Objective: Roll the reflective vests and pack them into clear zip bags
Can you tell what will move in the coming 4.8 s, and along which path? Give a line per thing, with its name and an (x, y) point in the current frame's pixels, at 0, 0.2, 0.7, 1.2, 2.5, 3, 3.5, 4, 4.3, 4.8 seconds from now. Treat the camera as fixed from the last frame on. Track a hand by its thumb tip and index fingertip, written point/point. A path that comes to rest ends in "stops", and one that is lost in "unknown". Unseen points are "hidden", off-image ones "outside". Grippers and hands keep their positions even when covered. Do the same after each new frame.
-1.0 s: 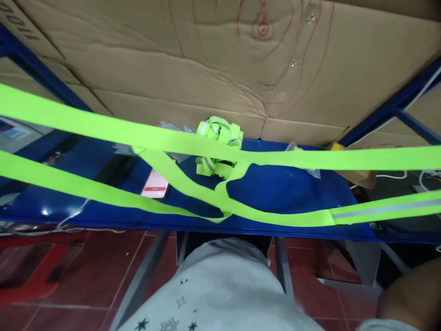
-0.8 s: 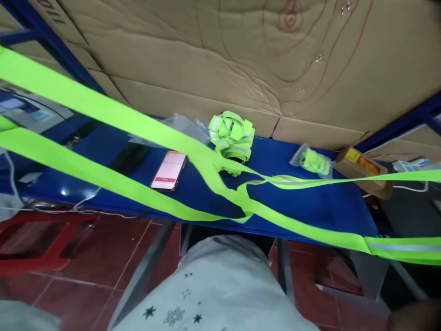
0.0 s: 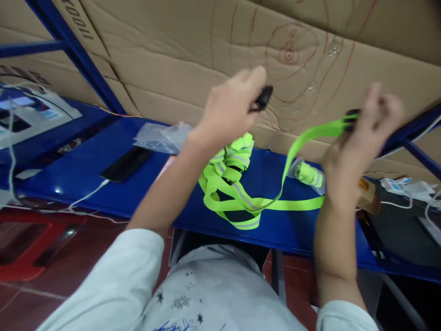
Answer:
neon green reflective strap vest: (241, 193) (245, 189) (242, 192) (241, 191) (251, 177) (253, 169) (247, 165) (251, 172) (253, 176) (255, 174)
left hand: (247, 108)/(257, 98) (269, 128)/(274, 119) (258, 141)/(263, 132) (261, 152)/(266, 142) (280, 155)/(284, 130) (275, 136)/(272, 135) (274, 127)/(272, 124) (275, 142)/(276, 131) (278, 158)/(281, 146) (281, 159)/(283, 150)

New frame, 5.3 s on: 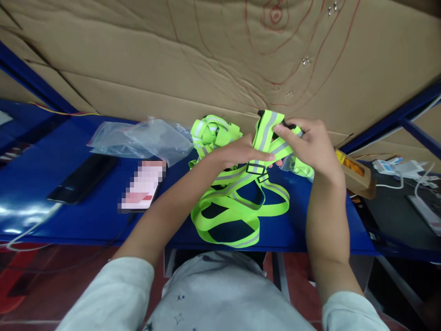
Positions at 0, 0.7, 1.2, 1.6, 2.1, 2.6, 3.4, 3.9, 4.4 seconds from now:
neon green reflective strap vest: (249, 177) (248, 180) (253, 182) (259, 173) (252, 175) (255, 172) (260, 176) (255, 175) (250, 174)
left hand: (281, 161)/(282, 154) (277, 168)/(281, 164) (279, 159)/(290, 165) (289, 179)/(291, 178) (282, 171)/(289, 172) (283, 172)/(295, 168) (279, 184)/(291, 179) (276, 176)/(281, 176) (269, 173)/(276, 172)
right hand: (273, 129)/(277, 138) (269, 131)/(267, 129) unknown

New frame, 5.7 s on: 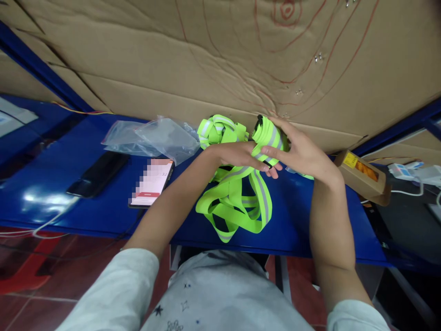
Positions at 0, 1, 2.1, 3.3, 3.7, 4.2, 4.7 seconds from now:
neon green reflective strap vest: (254, 175) (259, 183) (246, 224) (244, 224) (247, 224) (254, 224) (240, 216)
left hand: (272, 174)/(278, 175) (286, 178)/(292, 183) (275, 220)/(275, 220) (274, 217)/(274, 217) (272, 217)/(273, 216) (277, 212)/(277, 211) (263, 208)/(265, 209)
right hand: (261, 149)/(263, 116) (262, 161)/(258, 144) (258, 191)/(257, 178) (258, 189)/(257, 178) (259, 189)/(259, 175) (261, 187)/(260, 173) (249, 182)/(250, 174)

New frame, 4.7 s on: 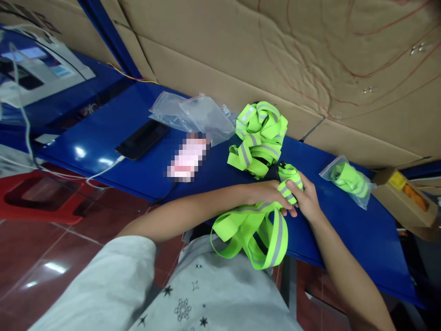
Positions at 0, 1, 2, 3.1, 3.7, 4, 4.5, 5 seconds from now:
neon green reflective strap vest: (267, 211) (265, 207) (284, 205) (287, 200) (288, 198) (286, 198) stops
left hand: (296, 210)/(296, 211) (290, 209)/(288, 210) (282, 226)/(281, 228) (290, 231)/(291, 220) (287, 227)/(285, 215) (292, 227)/(293, 216) (289, 222)/(290, 208) (291, 221)/(292, 214)
right hand: (286, 180)/(283, 172) (289, 181)/(295, 165) (306, 176)/(286, 181) (304, 180)/(302, 174) (307, 176)/(299, 177) (304, 177)/(301, 173) (306, 175)/(299, 173) (297, 176)/(296, 173)

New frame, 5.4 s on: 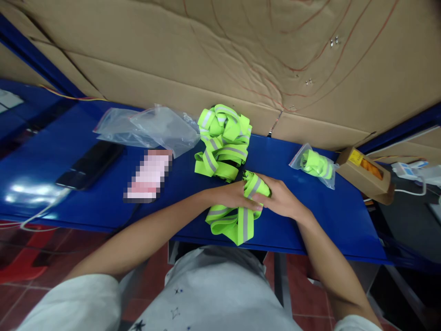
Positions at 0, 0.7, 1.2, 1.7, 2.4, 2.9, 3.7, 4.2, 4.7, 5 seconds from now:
neon green reflective strap vest: (248, 198) (260, 187) (269, 180) (267, 184) (261, 192) (262, 187) (255, 187) (253, 187) (261, 179) (260, 178)
left hand: (263, 213)/(264, 205) (272, 205)/(270, 199) (267, 203)/(260, 209) (267, 204)/(257, 209) (264, 212)/(261, 216) (269, 204)/(268, 209) (266, 201)/(267, 209) (265, 203)/(267, 208) (271, 196)/(268, 201) (271, 191)/(265, 197)
right hand: (251, 193)/(248, 175) (258, 180)/(265, 158) (282, 160)/(269, 167) (273, 164)/(257, 171) (266, 184)/(256, 173) (273, 166)/(260, 169) (251, 191)/(247, 172) (250, 191)/(247, 173) (258, 180)/(259, 163) (258, 177)/(259, 163)

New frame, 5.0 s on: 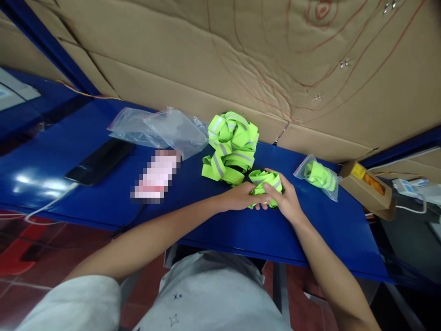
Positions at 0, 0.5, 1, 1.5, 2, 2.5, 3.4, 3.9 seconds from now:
neon green reflective strap vest: (266, 186) (274, 183) (275, 184) (270, 186) stops
left hand: (277, 199)/(269, 206) (272, 185)/(263, 189) (273, 187)/(265, 183) (273, 189)/(272, 175) (272, 188)/(270, 182) stops
right hand: (264, 185)/(265, 171) (275, 178)/(275, 168) (277, 178)/(279, 169) (279, 174)/(269, 175) (275, 175)/(266, 177) stops

